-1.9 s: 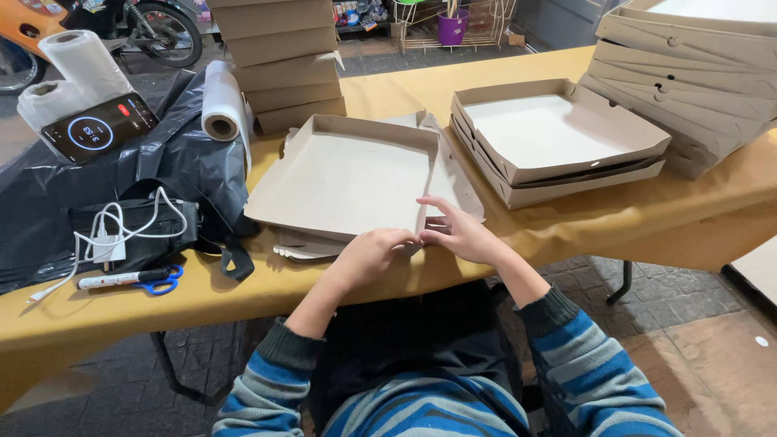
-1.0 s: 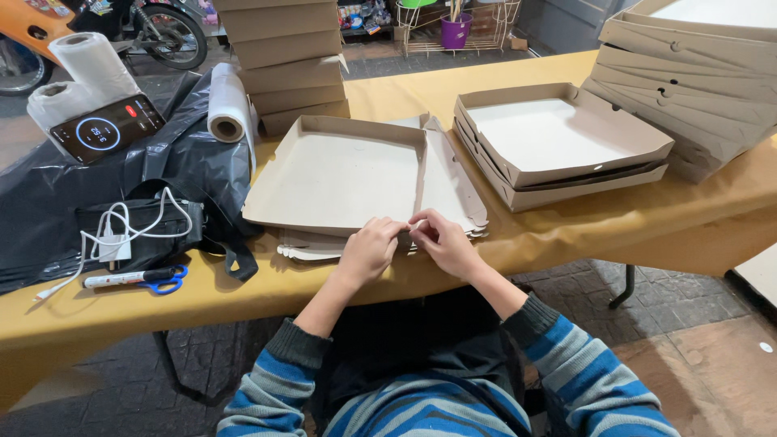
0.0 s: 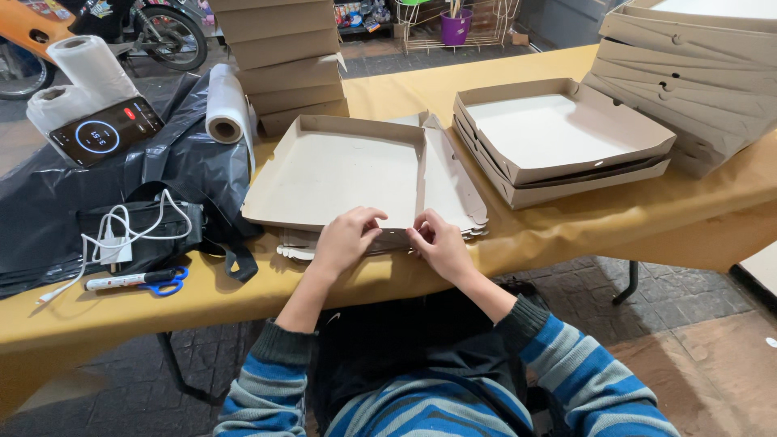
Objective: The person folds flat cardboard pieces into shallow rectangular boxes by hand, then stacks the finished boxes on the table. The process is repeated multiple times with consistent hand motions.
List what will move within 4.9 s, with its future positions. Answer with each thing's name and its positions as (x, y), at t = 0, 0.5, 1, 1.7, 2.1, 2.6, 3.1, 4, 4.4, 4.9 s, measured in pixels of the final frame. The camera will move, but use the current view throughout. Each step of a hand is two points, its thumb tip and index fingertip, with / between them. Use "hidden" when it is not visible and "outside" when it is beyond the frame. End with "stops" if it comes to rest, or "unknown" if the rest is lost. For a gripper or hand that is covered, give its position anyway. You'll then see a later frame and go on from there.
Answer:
brown cardboard box with white interior: (340, 177) (346, 179) (357, 180) (379, 183) (383, 182) (376, 181) (372, 174) stops
left hand: (379, 232)/(387, 219) (394, 233)/(400, 229) (368, 235)/(374, 227) (321, 250)/(331, 250) (342, 260)/(352, 258) (393, 268)/(396, 266) (422, 266)/(430, 247) (413, 250)/(414, 234) (404, 237)/(405, 234) (400, 235)/(409, 231)
right hand: (407, 232)/(413, 231) (415, 229)/(421, 220) (433, 214)/(436, 219) (473, 198)/(474, 188) (466, 199)/(476, 185) (451, 206)/(456, 181) (433, 237)/(427, 228) (426, 248)/(422, 241) (418, 238)/(420, 240) (410, 236)/(413, 225)

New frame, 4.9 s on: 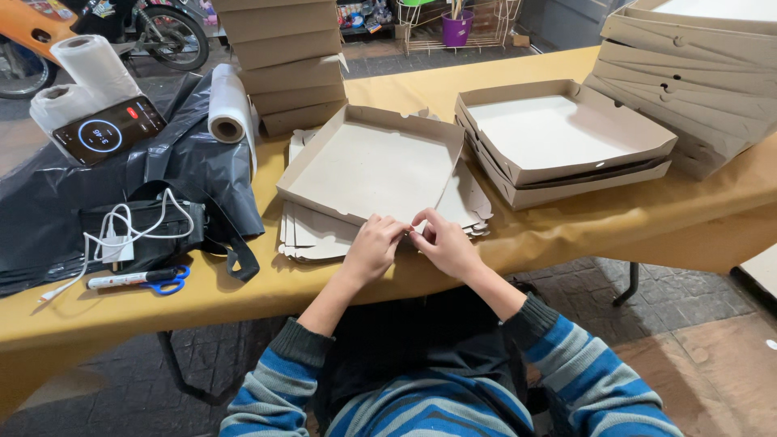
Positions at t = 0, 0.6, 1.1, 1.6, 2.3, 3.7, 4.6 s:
brown cardboard box with white interior: (375, 171) (375, 171) (374, 173) (380, 183) (371, 188) (586, 53) (573, 103)
left hand: (401, 235)/(410, 231) (403, 234)/(409, 229) (409, 236)/(414, 231) (354, 216)/(354, 217) (280, 219)/(288, 222) (541, 144)/(517, 139) (544, 163)/(514, 146)
right hand: (411, 236)/(414, 226) (411, 238)/(416, 228) (415, 239)/(421, 235) (443, 233)/(454, 239) (457, 231)/(464, 222) (713, 114)/(718, 102) (689, 122)/(686, 108)

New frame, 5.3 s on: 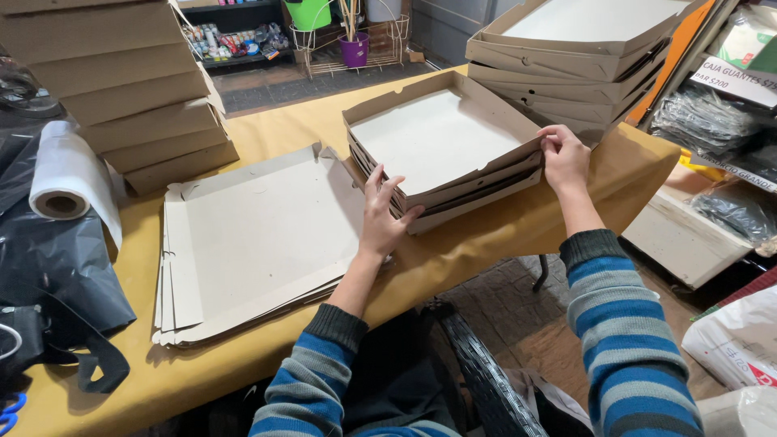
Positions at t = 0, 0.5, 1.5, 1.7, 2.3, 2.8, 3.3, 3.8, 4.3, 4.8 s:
brown cardboard box with white interior: (267, 239) (267, 239) (267, 239) (267, 239) (267, 239) (267, 239) (267, 239) (247, 225) (253, 221) (255, 219)
left hand: (426, 209)/(402, 180) (426, 191)/(412, 194) (421, 194)/(411, 194) (418, 195)/(409, 194) (422, 201)/(410, 199) (388, 215)/(386, 201) (308, 276)/(303, 261) (284, 277)/(276, 261) (280, 287)/(280, 271) (276, 284)/(277, 269)
right hand: (545, 141)/(538, 134) (547, 143)/(542, 136) (550, 148)/(548, 140) (543, 151)/(540, 144) (544, 158)/(537, 148) (428, 164)/(425, 151) (331, 250)/(325, 243) (343, 256)/(336, 245) (350, 246)/(347, 231) (358, 223)/(357, 216)

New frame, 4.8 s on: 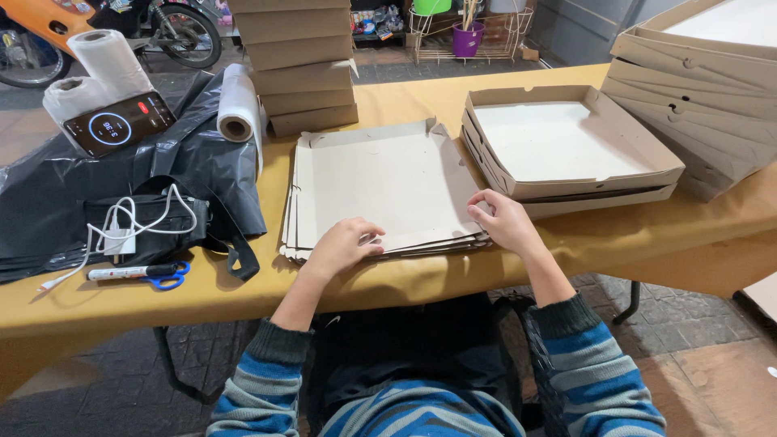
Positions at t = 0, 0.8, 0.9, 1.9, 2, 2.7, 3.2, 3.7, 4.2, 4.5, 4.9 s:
left hand: (381, 250)/(384, 236) (386, 248)/(390, 236) (380, 243)/(389, 234) (372, 230)/(384, 221) (372, 230)/(384, 221) (355, 238)/(367, 229) (321, 252)/(329, 248) (377, 270)/(379, 266) (370, 265)/(372, 261) (409, 264)/(411, 263) (416, 252)/(426, 249)
right hand: (471, 211)/(470, 204) (475, 209)/(469, 202) (489, 201)/(473, 194) (469, 215)/(476, 216) (474, 216)/(479, 216) (467, 215)/(473, 203) (476, 214)/(485, 202) (459, 231)/(468, 207) (433, 253)/(433, 224) (437, 252)/(438, 222) (431, 249)/(430, 232)

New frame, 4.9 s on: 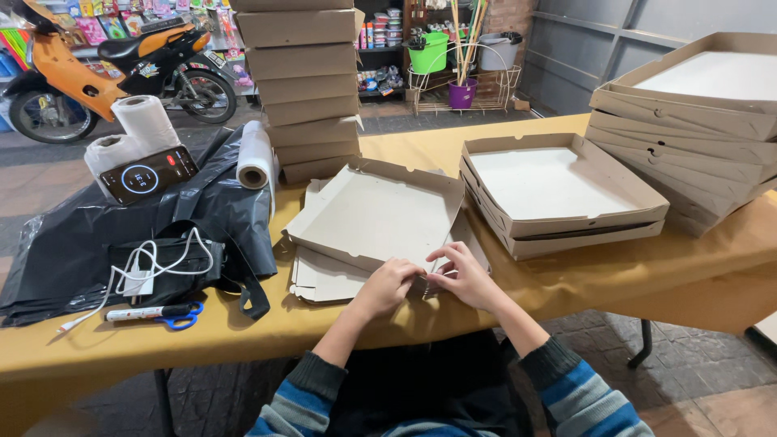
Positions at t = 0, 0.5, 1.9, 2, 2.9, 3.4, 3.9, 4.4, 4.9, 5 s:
brown cardboard box with white interior: (380, 220) (382, 218) (386, 231) (386, 232) (386, 230) (379, 224) (379, 223) (378, 221) (369, 230) (365, 232)
left hand: (415, 279)/(424, 276) (413, 278)/(426, 272) (342, 293)/(346, 289) (340, 299)/(352, 293) (386, 305)/(393, 298) (416, 294)/(422, 289) (411, 299)/(422, 297) (408, 284)/(407, 277) (408, 285)/(412, 281) (409, 287)/(414, 282)
right hand: (428, 275)/(427, 259) (424, 274)/(426, 264) (479, 257)/(473, 251) (478, 254)/(473, 244) (451, 261)/(457, 233) (424, 294)/(424, 287) (428, 302)/(425, 294) (419, 283)/(421, 275) (420, 286)/(420, 267) (419, 285)/(419, 268)

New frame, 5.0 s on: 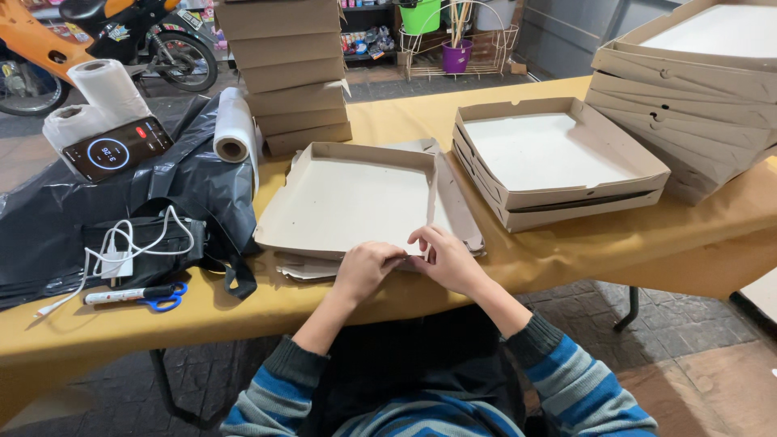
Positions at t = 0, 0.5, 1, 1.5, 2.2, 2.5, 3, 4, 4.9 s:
brown cardboard box with white interior: (353, 206) (350, 208) (351, 207) (354, 209) (356, 211) (357, 209) (371, 204) (376, 192) (372, 193)
left hand: (401, 262)/(406, 257) (405, 263)/(411, 258) (360, 262)/(363, 257) (363, 260)/(368, 258) (369, 261)/(377, 260) (367, 261)/(372, 256) (308, 265)/(318, 261) (366, 272)/(366, 264) (414, 275)/(402, 270)
right hand: (411, 261)/(411, 243) (415, 260)/(406, 248) (415, 260)/(410, 249) (423, 255)/(420, 246) (428, 250)/(420, 247) (435, 248)/(429, 245) (459, 229)/(457, 222) (429, 250)/(426, 220) (412, 268)/(416, 223)

